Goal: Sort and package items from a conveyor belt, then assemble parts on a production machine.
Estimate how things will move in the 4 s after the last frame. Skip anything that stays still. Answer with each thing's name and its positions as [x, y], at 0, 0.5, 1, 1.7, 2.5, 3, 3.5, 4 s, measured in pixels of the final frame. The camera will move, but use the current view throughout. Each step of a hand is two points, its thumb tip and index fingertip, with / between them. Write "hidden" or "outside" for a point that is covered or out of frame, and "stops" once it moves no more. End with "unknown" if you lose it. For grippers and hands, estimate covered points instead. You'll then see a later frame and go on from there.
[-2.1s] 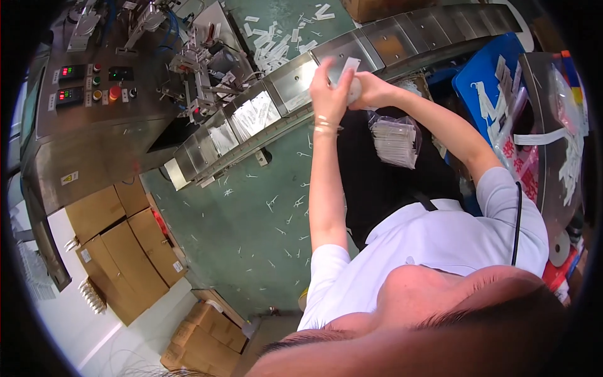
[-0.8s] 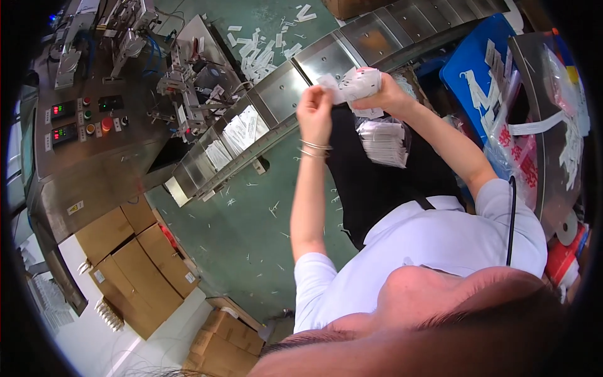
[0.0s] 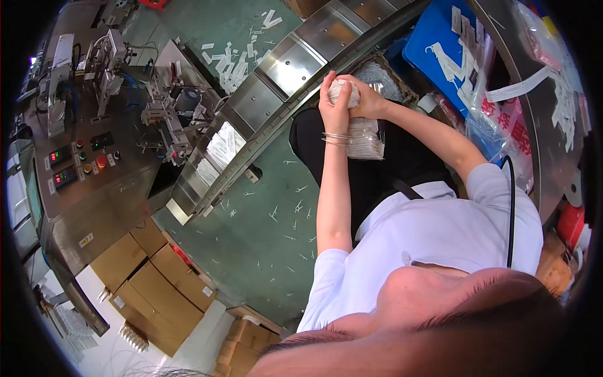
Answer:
bundle of white wrapped floss picks: [344, 93] [383, 95] [360, 136] [356, 137] hidden hidden hidden hidden
clear plastic zip bag: [366, 138] [354, 127] [345, 121] [346, 127] [347, 126] [342, 125] [333, 116] [342, 124]
left hand: [344, 83]/[337, 75] [371, 139]/[358, 137] [355, 135]/[357, 134] [355, 143]/[353, 146] [363, 139]/[362, 140] [361, 143]/[351, 138] [376, 126]/[361, 104] [349, 136]/[318, 130]
right hand: [343, 113]/[336, 78] [386, 114]/[377, 91] [371, 144]/[363, 127] [369, 147]/[359, 137] [362, 131]/[365, 128] [361, 126]/[352, 102] [351, 134]/[347, 102] [352, 112]/[355, 107]

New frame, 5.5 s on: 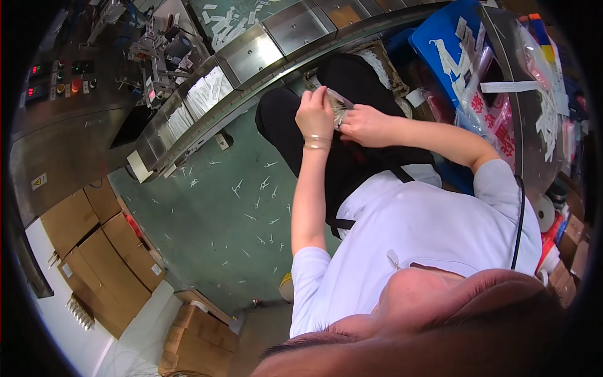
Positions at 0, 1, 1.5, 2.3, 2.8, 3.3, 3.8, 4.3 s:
clear plastic zip bag: [337, 108] [338, 107] [338, 112] [338, 105] [337, 104] [326, 100] [328, 88] [332, 92]
left hand: [321, 91]/[320, 90] [317, 82]/[315, 88] [316, 84]/[312, 92] [359, 129]/[367, 118] [356, 127]/[365, 116] [345, 118]/[352, 116] [349, 101]/[359, 101] [353, 106]/[363, 107]
right hand: [350, 137]/[352, 131] [357, 129]/[357, 125] [356, 132]/[357, 118] [360, 125]/[363, 125] [357, 124]/[361, 123] [334, 101]/[338, 98] [340, 88]/[342, 86] [324, 65]/[324, 62]

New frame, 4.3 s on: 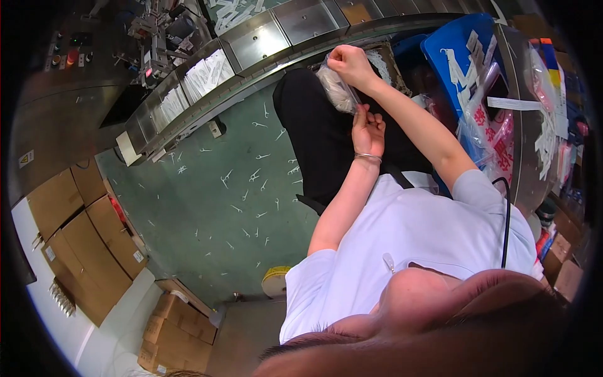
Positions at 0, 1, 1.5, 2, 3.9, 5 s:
clear plastic zip bag: [337, 88] [347, 97] [364, 102] [347, 105] [471, 225] hidden
left hand: [357, 104]/[367, 106] [393, 113]/[398, 117] [323, 120]/[322, 113] [334, 95]/[320, 88] unknown
right hand: [332, 60]/[332, 57] [373, 96]/[364, 76] [387, 76]/[372, 73] [368, 98]/[364, 74] [465, 222]/[463, 233] [432, 310]/[427, 308]

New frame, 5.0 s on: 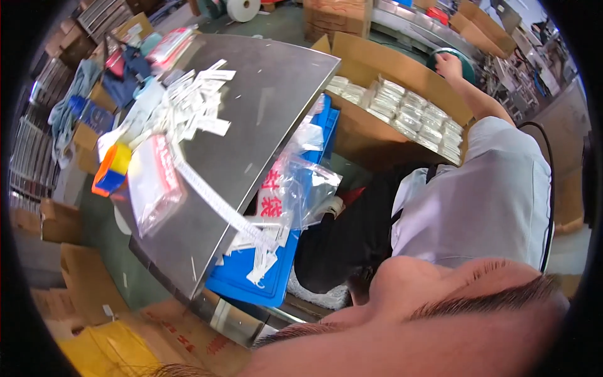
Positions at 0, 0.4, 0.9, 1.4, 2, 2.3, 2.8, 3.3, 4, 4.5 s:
clear plastic zip bag: hidden [328, 314] [340, 315] [352, 315] [355, 309] [371, 300] [364, 310] [368, 307] [381, 295] [380, 299]
bundle of white wrapped floss picks: [397, 370] [397, 370] [397, 370] [397, 370] [397, 370] [397, 370] [397, 370] [397, 370] [390, 370] [388, 362]
left hand: [316, 271]/[314, 268] [318, 297]/[314, 293] [329, 286]/[325, 283] [323, 278]/[322, 275] [364, 300]/[363, 294] [365, 300]/[370, 292] [368, 305]/[373, 300] [370, 309]/[377, 301] [374, 310]/[376, 303] [372, 294]/[374, 295]
right hand: [435, 54]/[435, 60] [322, 221]/[321, 219] [361, 313]/[359, 310] [357, 305]/[361, 302] [362, 296]/[358, 291] [370, 295]/[367, 290] [358, 299]/[355, 293] [374, 293]/[371, 303] [406, 369]/[378, 363] [402, 361]/[373, 361]

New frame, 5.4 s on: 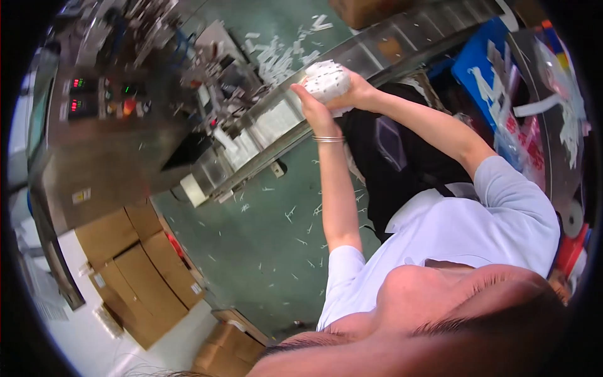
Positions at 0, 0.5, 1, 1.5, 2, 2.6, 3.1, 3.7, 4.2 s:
clear plastic zip bag: [390, 143] [390, 143] [399, 126] [388, 127] [411, 141] [413, 146] [401, 139] [413, 154] [413, 154]
bundle of white wrapped floss picks: [326, 82] [417, 99] [414, 134] [397, 126] hidden hidden hidden hidden hidden
bundle of white wrapped floss picks: [278, 121] [278, 121] [278, 121] [278, 121] [278, 121] [278, 121] [278, 121] [278, 121] [263, 129]
left hand: [291, 84]/[314, 72] [381, 138]/[363, 137] [402, 135]/[404, 134] [407, 137]/[404, 138] [409, 138]/[401, 130] [418, 155]/[407, 137] [426, 153]/[414, 134] [287, 147]/[269, 150] [270, 136]/[256, 138]
right hand: [328, 102]/[321, 75] [419, 120]/[407, 95] [421, 131]/[413, 121] [410, 131]/[407, 122] [422, 145]/[406, 134] [427, 161]/[412, 140] [410, 143]/[407, 131] [255, 126]/[279, 111] [248, 132]/[267, 127]

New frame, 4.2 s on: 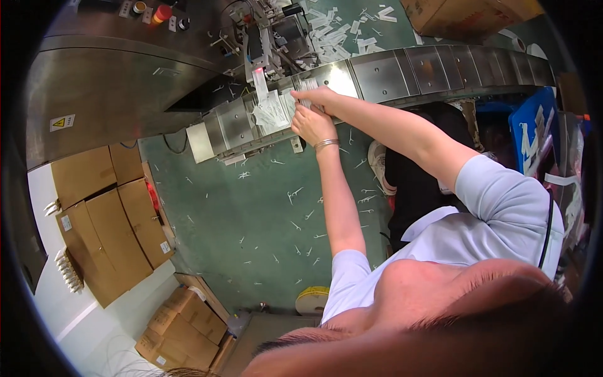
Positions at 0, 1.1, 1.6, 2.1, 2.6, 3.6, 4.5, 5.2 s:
clear plastic zip bag: [446, 187] [446, 187] [446, 187] [446, 187] [446, 187] [446, 187] [452, 171] [443, 172]
bundle of white wrapped floss picks: [309, 96] [331, 83] [402, 86] [427, 104] [461, 133] [464, 139] [493, 159] [458, 174]
single white wrapped floss pick: hidden hidden [331, 110] [402, 95] hidden hidden hidden hidden
left hand: [316, 106]/[298, 104] [353, 99]/[330, 91] [324, 103]/[320, 100] [400, 99]/[400, 92] [450, 116]/[447, 109] [472, 135]/[465, 117] [464, 186]/[449, 177] [444, 184]/[442, 184]
right hand: [292, 93]/[309, 96] [325, 92]/[320, 83] [401, 95]/[389, 78] [426, 121]/[427, 94] [449, 145]/[457, 116] [452, 151]/[456, 122] [487, 172]/[491, 148] [456, 180]/[455, 172]

